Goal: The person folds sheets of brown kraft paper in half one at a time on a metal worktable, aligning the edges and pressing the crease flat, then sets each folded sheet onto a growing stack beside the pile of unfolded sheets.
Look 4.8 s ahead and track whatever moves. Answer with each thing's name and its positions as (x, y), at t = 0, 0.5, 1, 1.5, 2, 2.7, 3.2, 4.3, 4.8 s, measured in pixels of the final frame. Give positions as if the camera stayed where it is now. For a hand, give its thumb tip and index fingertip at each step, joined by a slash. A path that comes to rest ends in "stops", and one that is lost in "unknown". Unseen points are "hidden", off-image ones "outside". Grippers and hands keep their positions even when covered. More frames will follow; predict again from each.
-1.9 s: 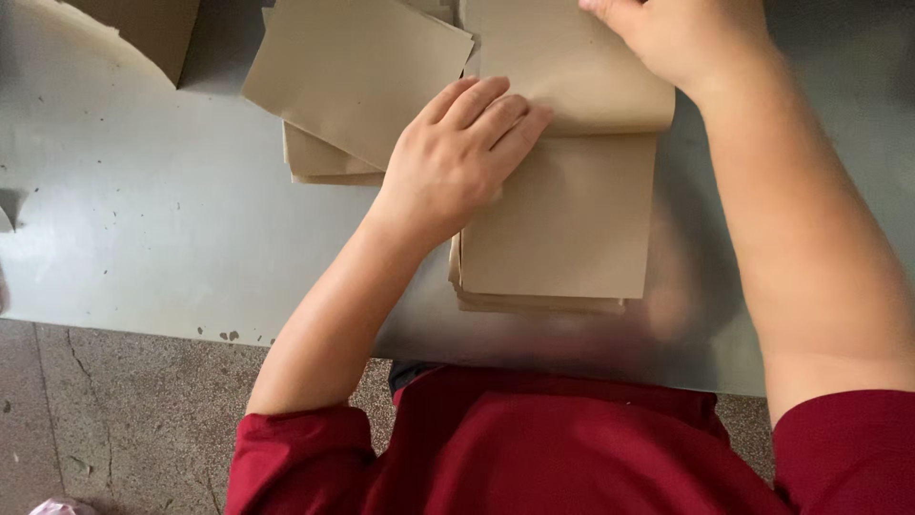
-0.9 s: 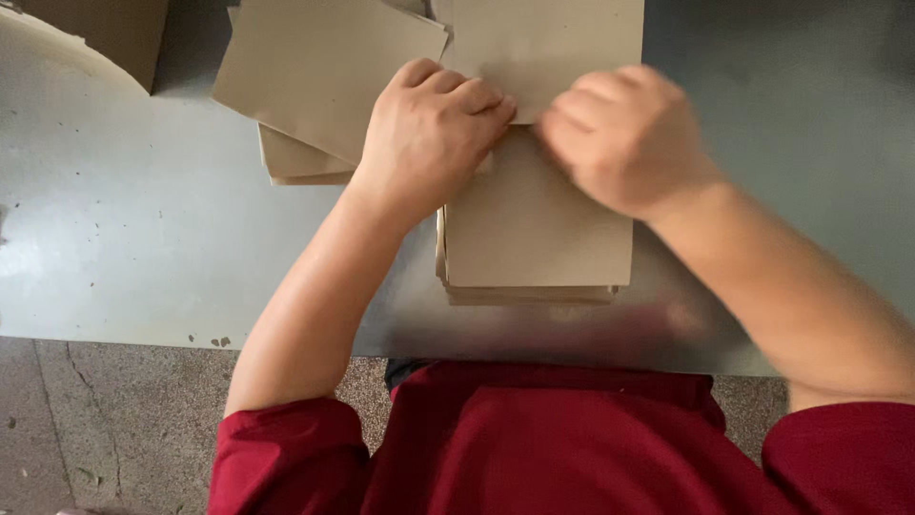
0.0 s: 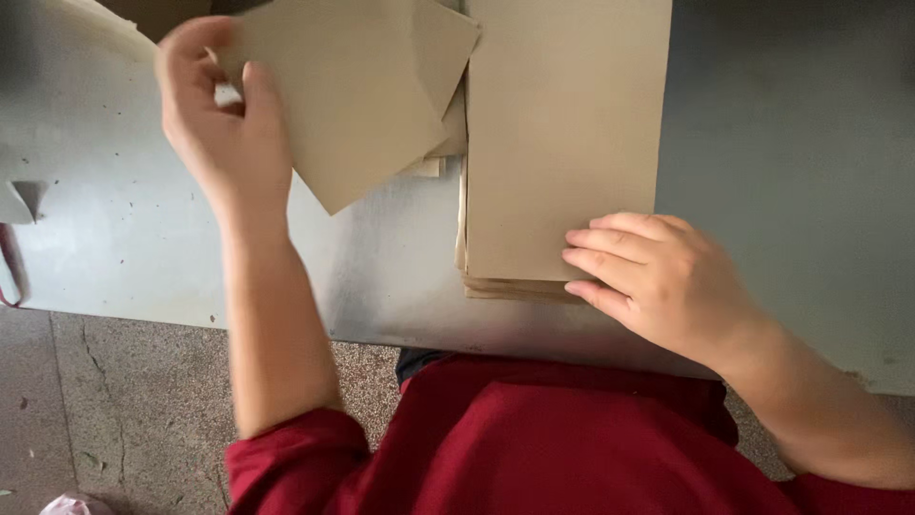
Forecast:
brown kraft paper sheet: (340, 93) (271, 55) (168, 45) (325, 110) (355, 101) (118, 29) (367, 46) stops
folded brown kraft paper sheets: (443, 50) (364, 20) (311, 54) (368, 224) (380, 222) (261, 116) (383, 133) hidden hidden
brown kraft paper sheet: (565, 129) (565, 129) (565, 129) (565, 129) (565, 129) (565, 129) (565, 129) (506, 54) (526, 19)
left hand: (250, 58)/(214, 16) (153, 2)/outside (63, 47)/outside (246, 120)/(251, 111) (298, 123)/(270, 93) outside (346, 103)/outside (442, 194)/(472, 153) (472, 116)/(487, 84)
right hand: (568, 282)/(569, 253) (560, 261)/(557, 228) (549, 272)/(543, 233) (545, 269)/(542, 231) (543, 266)/(541, 228) (546, 262)/(538, 229) (562, 283)/(560, 251) unknown

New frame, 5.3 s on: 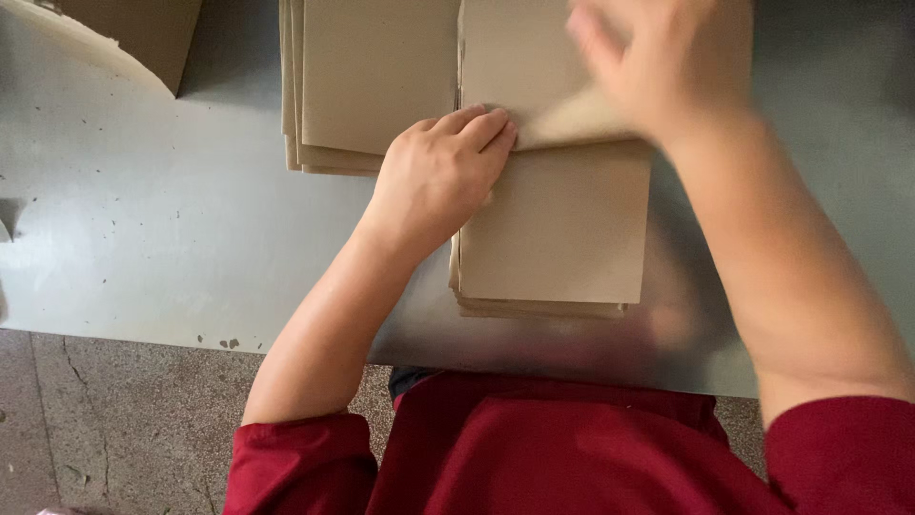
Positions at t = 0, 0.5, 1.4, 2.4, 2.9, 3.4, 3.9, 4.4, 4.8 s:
brown kraft paper sheet: (546, 69) (572, 66) (350, 116) (277, 106) stops
brown kraft paper sheet: (555, 226) (555, 226) (555, 226) (553, 71) (559, 70) (545, 72) (566, 74) (378, 150) (367, 92)
left hand: (486, 156)/(506, 123) (490, 147)/(502, 126) (266, 64)/(276, 42) (488, 167)/(517, 118) (493, 152)/(512, 111) (490, 151)/(504, 114) (497, 141)/(509, 117) (293, 124)/(290, 97) (301, 57)/outside
right hand: (557, 60)/(571, 58) (573, 145)/(578, 145) (549, 310)/(550, 280) unknown

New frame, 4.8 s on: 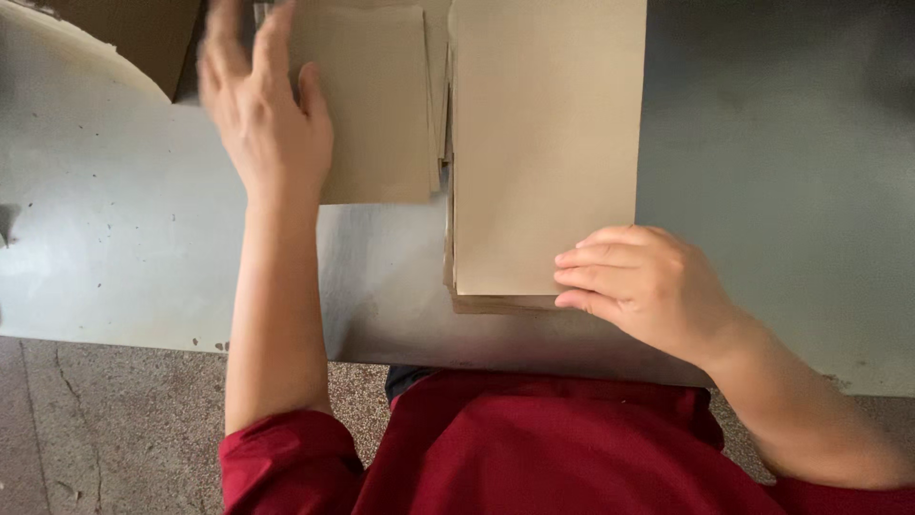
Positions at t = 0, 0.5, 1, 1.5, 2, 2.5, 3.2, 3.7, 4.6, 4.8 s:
brown kraft paper sheet: (546, 140) (545, 131) (545, 146) (549, 245) (559, 218) (543, 194) (537, 188) (538, 187) (535, 200) (514, 214)
stack of unfolded kraft paper: (545, 152) (545, 152) (543, 160) (546, 251) (532, 272) stops
left hand: (294, 73)/(283, 8) (485, 276)/(448, 187) (471, 287)/(493, 265) (471, 335)/(497, 327) (486, 271)/(451, 200) (484, 236)/(476, 209) (478, 225)/(479, 206) (490, 251)/(481, 212) (472, 261)/(487, 249) (407, 232)/(425, 220)
right hand: (561, 302)/(562, 281) (571, 278)/(578, 274) (521, 2)/(558, 29) (631, 239)/(583, 150) (604, 241)/(641, 192) (587, 202)/(641, 128) (592, 206)/(627, 148) (535, 261)/(527, 247) (634, 248)/(636, 243) (608, 319)/(628, 305)

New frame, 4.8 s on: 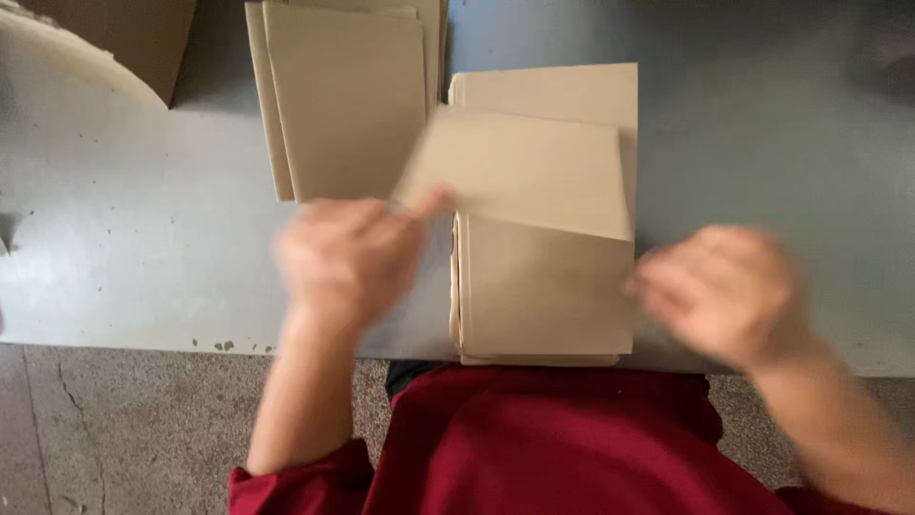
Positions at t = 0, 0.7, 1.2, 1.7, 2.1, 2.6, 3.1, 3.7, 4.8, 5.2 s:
brown kraft paper sheet: (522, 172) (343, 91) (342, 103) stops
brown kraft paper sheet: (546, 286) (546, 286) (557, 195) (554, 210) (555, 211) (555, 210) (553, 191) (548, 134) (547, 144) (573, 143)
left hand: (411, 208)/(429, 195) (336, 142)/(279, 32) (435, 260)/(424, 179) (513, 368)/(505, 328) (504, 363)/(507, 335) (508, 346)/(497, 334) (465, 269)/(501, 241) (485, 176)/(479, 161) (466, 206)/(468, 199) (436, 174)/(448, 152)
right hand: (622, 291)/(642, 274) (552, 368)/(537, 325) (571, 333)/(569, 320) (569, 372)/(574, 337) (578, 374)/(568, 333) (581, 365)/(563, 328) (651, 267)/(619, 243) (613, 173)/(654, 100) (601, 212)/(601, 205) (593, 334)/(600, 301)

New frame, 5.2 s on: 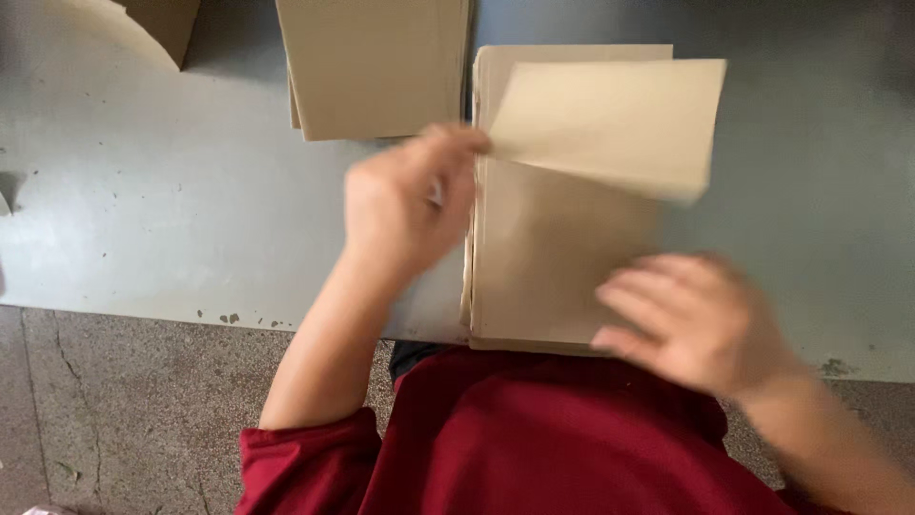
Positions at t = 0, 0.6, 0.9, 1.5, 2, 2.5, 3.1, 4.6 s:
brown kraft paper sheet: (608, 123) (404, 68) (369, 20) (369, 20) (369, 20) (369, 20) (369, 20) hidden
brown kraft paper sheet: (558, 243) (558, 243) (577, 172) (584, 147) (607, 120) (599, 64) (598, 68) (360, 15)
left hand: (462, 150)/(476, 127) (370, 33)/outside (523, 343)/(529, 300) (520, 305)/(510, 300) (525, 213)/(516, 198) (508, 106)/(485, 6) (540, 156)/(524, 98) outside
right hand: (610, 323)/(619, 290) (584, 346)/(575, 298) (584, 342)/(574, 294) (608, 317)/(601, 310) (672, 304)/(652, 230) (669, 117)/outside (662, 117)/(676, 78) (594, 335)/(589, 289)

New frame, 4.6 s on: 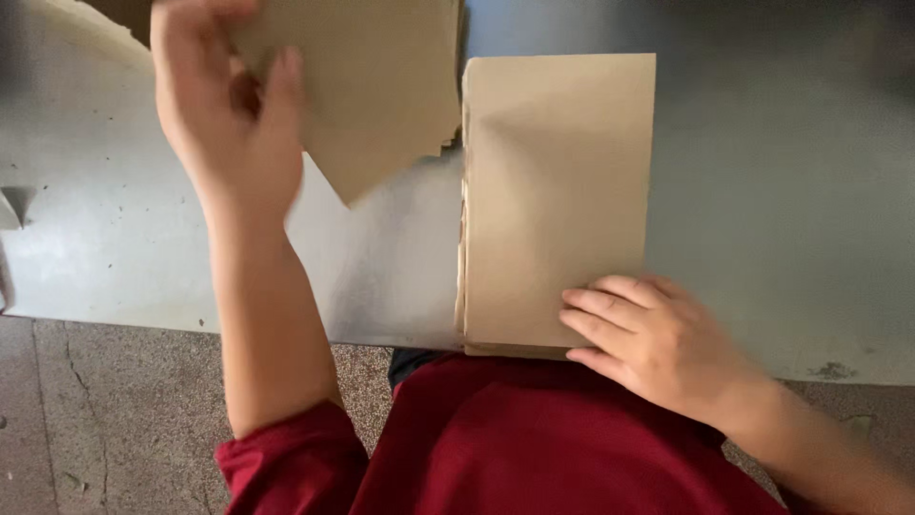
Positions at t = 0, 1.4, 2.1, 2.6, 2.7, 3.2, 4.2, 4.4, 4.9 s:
brown kraft paper sheet: (357, 83) (361, 121) (361, 121) (361, 121) (361, 121) (361, 121) (361, 121) hidden hidden
brown kraft paper sheet: (558, 197) (547, 218) (546, 212) (555, 158) (556, 158) (553, 158) (551, 156) (420, 125) (386, 113)
left hand: (283, 69)/(239, 24) (470, 359)/(487, 303) (477, 291)/(472, 281) (482, 157)/(479, 138) (488, 154)/(486, 145) (511, 235)/(511, 214) (470, 208)/(489, 189) (360, 133)/(345, 112) (342, 63)/(315, 34)
right hand: (572, 355)/(566, 313) (586, 376)/(572, 331) (590, 339)/(588, 326) (627, 171)/(687, 101) (630, 172)/(689, 98) (624, 170)/(680, 92) (634, 266)/(650, 258) (554, 365)/(550, 317) (561, 360)/(547, 316)

